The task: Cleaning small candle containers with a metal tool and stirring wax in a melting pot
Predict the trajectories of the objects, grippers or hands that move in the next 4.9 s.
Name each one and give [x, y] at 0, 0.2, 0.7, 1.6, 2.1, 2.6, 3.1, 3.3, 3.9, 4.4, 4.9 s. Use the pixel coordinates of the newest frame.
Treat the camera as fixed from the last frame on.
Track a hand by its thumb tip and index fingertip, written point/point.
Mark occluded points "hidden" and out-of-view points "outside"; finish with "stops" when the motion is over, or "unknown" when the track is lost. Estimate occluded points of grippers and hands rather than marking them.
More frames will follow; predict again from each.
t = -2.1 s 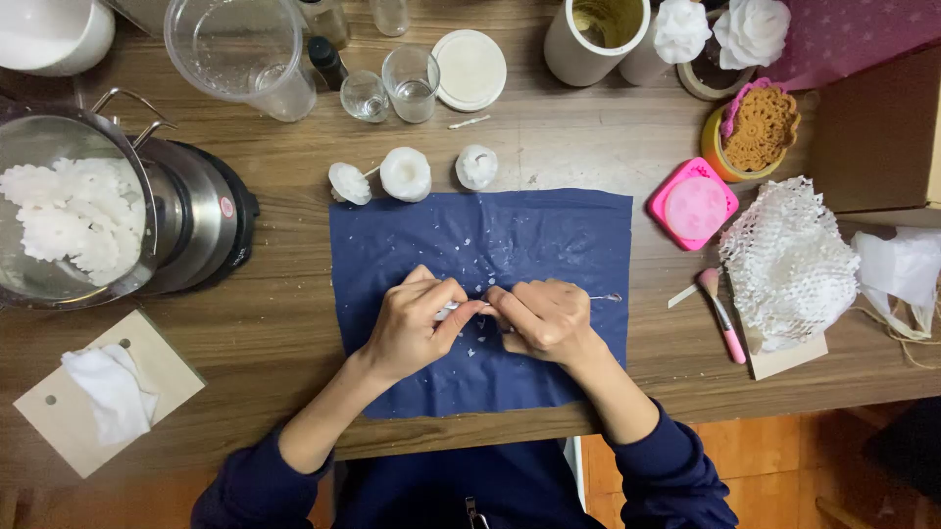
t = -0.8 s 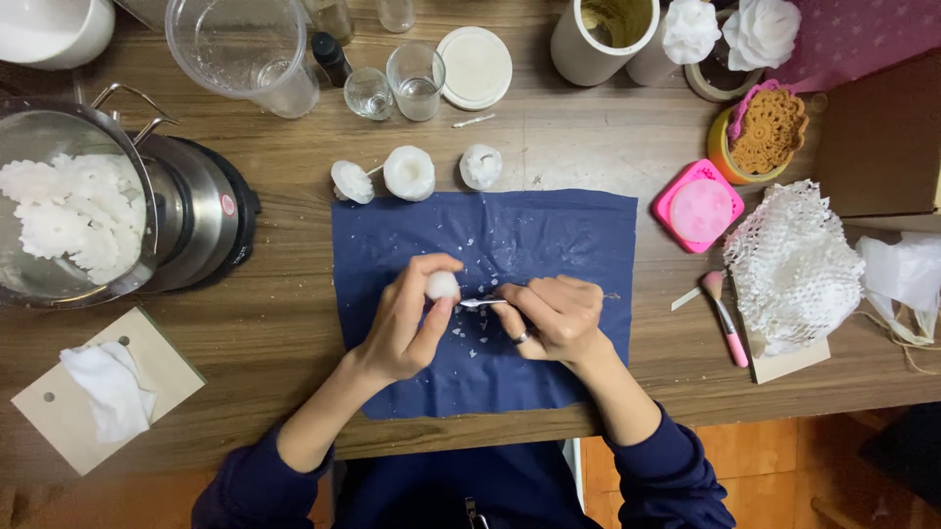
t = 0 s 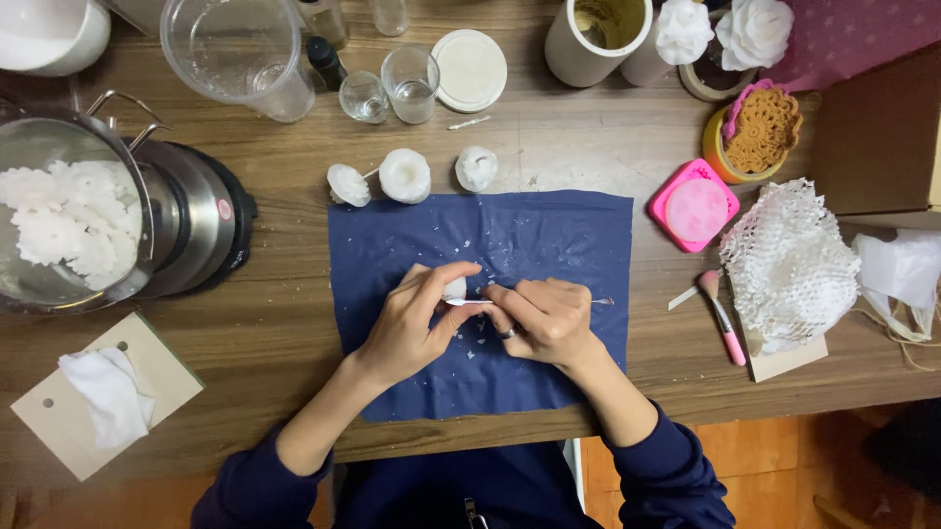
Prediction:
small white wax candle: [454, 289] [457, 289] [456, 292] [453, 311] [446, 310] [403, 293] [365, 283] [354, 271] [402, 278] [477, 290] [453, 283]
thin metal scraping tool: [529, 301] [533, 302] [530, 300] [533, 302] [536, 300] [533, 294] [549, 295] [542, 300] [551, 297] [551, 304] [524, 297]
left hand: [480, 300]/[482, 264] [484, 301]/[482, 264] [478, 298]/[477, 277] [477, 302]/[475, 316] [471, 299]/[468, 313] [428, 282]/[423, 284] [368, 278]/[379, 279] [358, 260]/[379, 251] [348, 250]/[364, 230] [475, 291]/[497, 278] [469, 294]/[473, 260]
right hand: [491, 304]/[492, 299] [489, 303]/[491, 299] [486, 301]/[484, 303] [491, 305]/[491, 305] [493, 303]/[492, 302] [497, 296]/[503, 293] [493, 312]/[524, 302] [494, 316]/[524, 306] [504, 314]/[524, 302] [520, 320]/[503, 290] [482, 295]/[479, 289]

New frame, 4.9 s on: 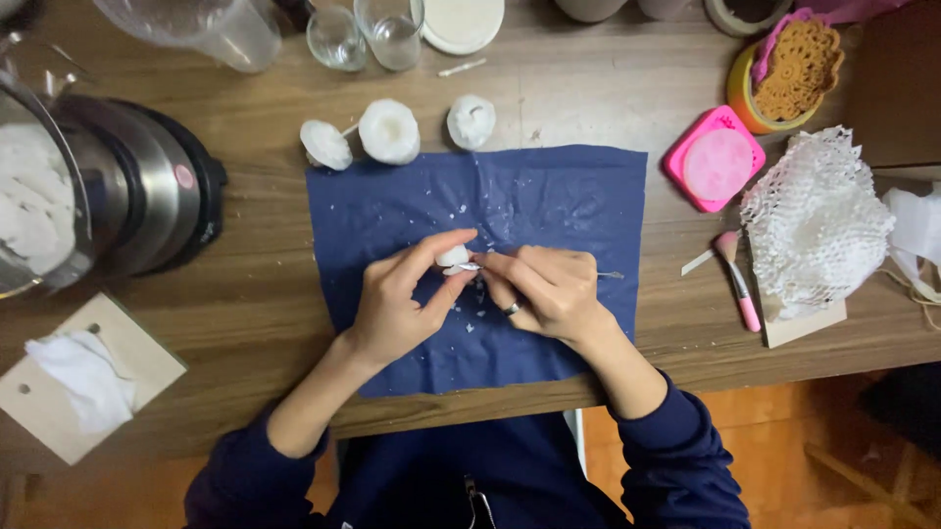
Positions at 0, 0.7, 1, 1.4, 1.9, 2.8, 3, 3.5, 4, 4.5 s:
small white wax candle: [453, 257] [451, 253] [452, 255] [458, 261] [446, 257] [440, 277] [432, 273] [438, 265] [455, 262] [451, 262]
thin metal scraping tool: [532, 272] [540, 269] [541, 269] [540, 271] [542, 276] [540, 278] [534, 274] [560, 268] [540, 270] [541, 268]
left hand: [471, 268]/[475, 231] [476, 272]/[476, 228] [478, 267]/[478, 225] [483, 273]/[483, 231] [471, 265]/[467, 237] [472, 265]/[459, 275] [474, 265]/[457, 263] [467, 267]/[467, 248] [476, 271]/[481, 233] [478, 274]/[475, 230]
right hand: [486, 270]/[482, 263] [482, 269]/[473, 251] [482, 269]/[471, 251] [481, 274]/[473, 272] [497, 271]/[482, 264] [507, 279]/[476, 257] [502, 268]/[482, 255] [497, 274]/[499, 262] [485, 276]/[482, 268] [486, 275]/[481, 270]

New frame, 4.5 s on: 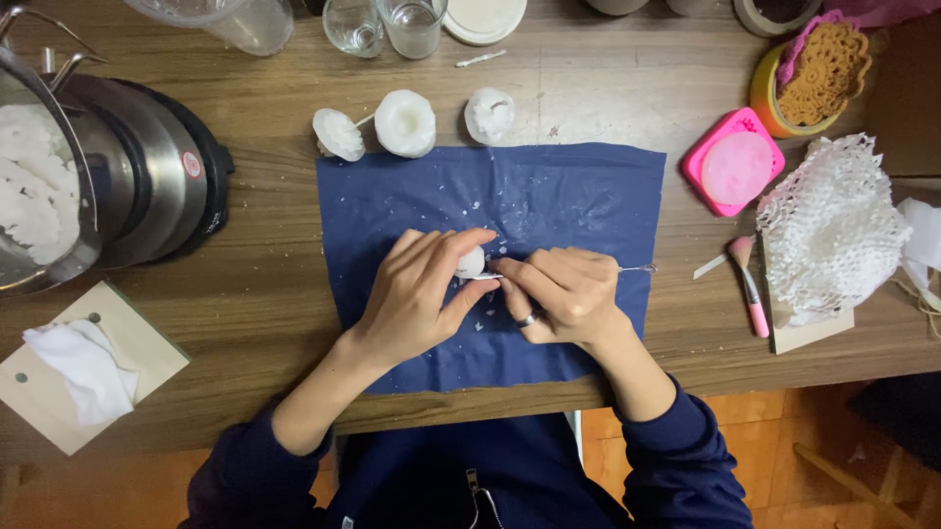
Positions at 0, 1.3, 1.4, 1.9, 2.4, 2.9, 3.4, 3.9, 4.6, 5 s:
left hand: [496, 276]/[495, 231] [493, 271]/[502, 227] [493, 268]/[502, 229] [485, 270]/[493, 249] [488, 270]/[497, 257] [488, 267]/[497, 256] [483, 264]/[496, 233] [466, 266]/[500, 247] [475, 277]/[506, 261] [477, 272]/[502, 245]
right hand: [504, 277]/[498, 272] [502, 269]/[497, 264] [503, 271]/[498, 266] [500, 274]/[495, 273] [503, 273]/[496, 273] [500, 272]/[493, 270] [514, 260]/[513, 260] [504, 270]/[509, 267] [507, 281]/[512, 274] [508, 285]/[512, 277]

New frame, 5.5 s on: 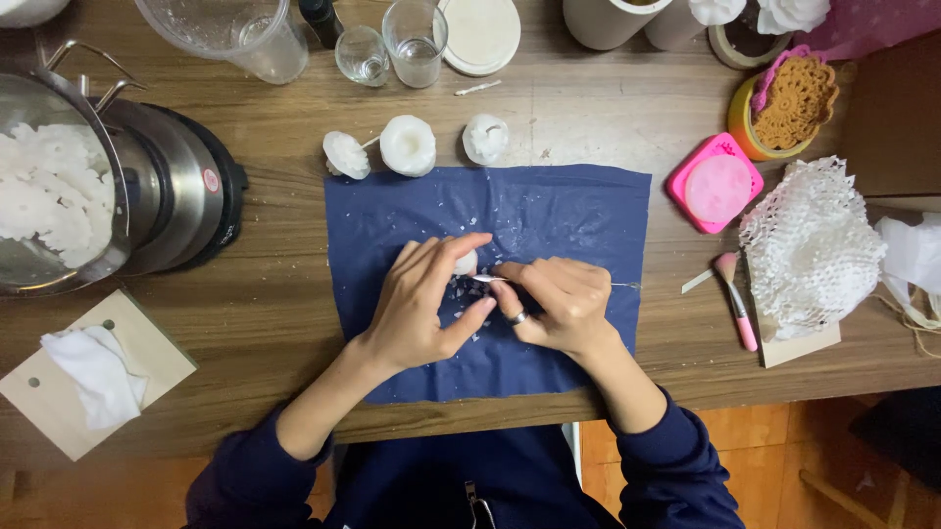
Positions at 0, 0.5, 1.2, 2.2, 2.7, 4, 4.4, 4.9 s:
small white wax candle: [465, 263] [455, 260] [456, 260] [453, 265] [458, 254] [451, 249] [456, 255] [458, 258]
thin metal scraping tool: [556, 282] [530, 285] [529, 287] [534, 285] [534, 281] hidden hidden hidden
left hand: [496, 298]/[492, 239] [484, 276]/[482, 232] [486, 276]/[483, 234] [482, 279]/[470, 250] [474, 266]/[466, 235] [451, 258]/[460, 259] [455, 262]/[471, 257] [459, 264]/[474, 259]
right hand: [496, 284]/[500, 279] [494, 291]/[477, 274] [496, 282]/[478, 271] [503, 282]/[483, 277] [505, 271]/[490, 260] [704, 482]/[686, 500] unknown

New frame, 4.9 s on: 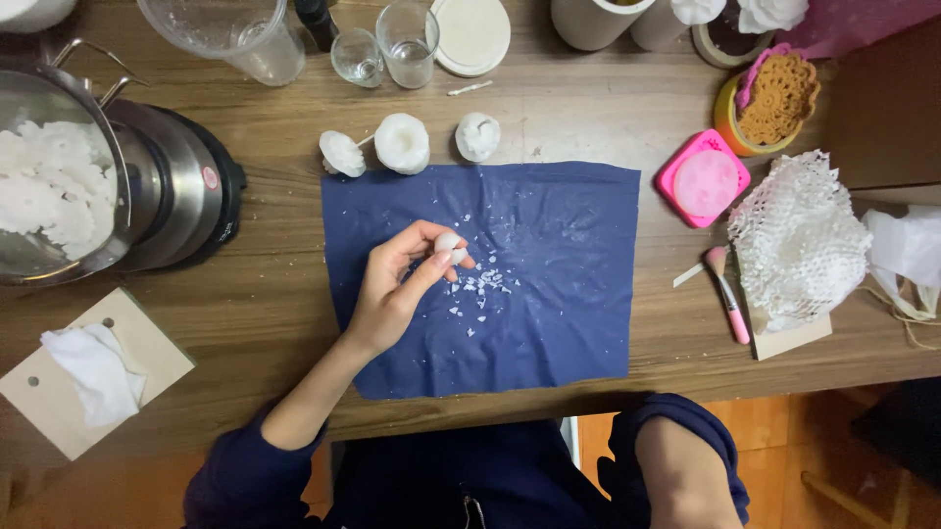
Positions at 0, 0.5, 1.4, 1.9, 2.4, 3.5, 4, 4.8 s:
small white wax candle: [450, 248] [426, 246] [456, 290] [455, 298] [449, 294] [454, 291] [456, 276] [453, 282]
thin metal scraping tool: hidden [536, 261] [482, 293] [478, 299] [476, 294] hidden hidden [513, 280]
left hand: [450, 253]/[465, 249] [423, 249]/[445, 220] [473, 316]/[461, 259] [478, 321]/[475, 277] [474, 313]/[469, 263] [463, 309]/[478, 261] [465, 294]/[479, 249] [463, 304]/[478, 253]

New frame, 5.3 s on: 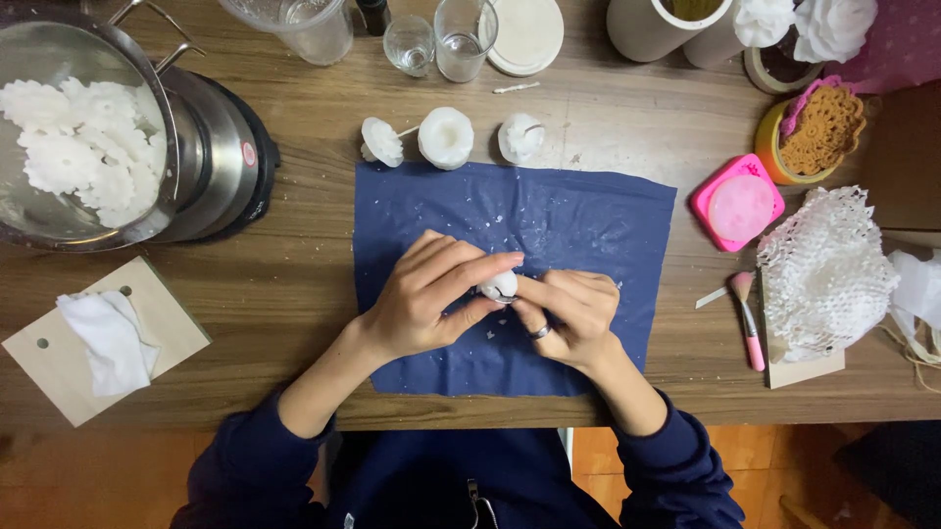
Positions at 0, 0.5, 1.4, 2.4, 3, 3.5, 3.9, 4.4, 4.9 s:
small white wax candle: [498, 287] [495, 285] [488, 272] [504, 315] [487, 298] [500, 310] [496, 309] [497, 305] [492, 286]
thin metal scraping tool: [547, 292] [542, 294] hidden [520, 323] hidden hidden hidden hidden hidden
left hand: [510, 307]/[519, 259] [513, 300]/[518, 254] [506, 282]/[502, 245] [523, 339]/[530, 289] [512, 308]/[508, 276] [523, 332]/[526, 290] [518, 329]/[525, 294] [519, 320]/[521, 293] [517, 298]/[515, 271]
right hand: [520, 303]/[506, 285] [513, 297]/[504, 291] [506, 280]/[496, 276] [517, 322]/[511, 341] [507, 302]/[504, 321] [521, 316]/[509, 328] [514, 314]/[504, 327] [510, 304]/[506, 320] [507, 290]/[511, 314]

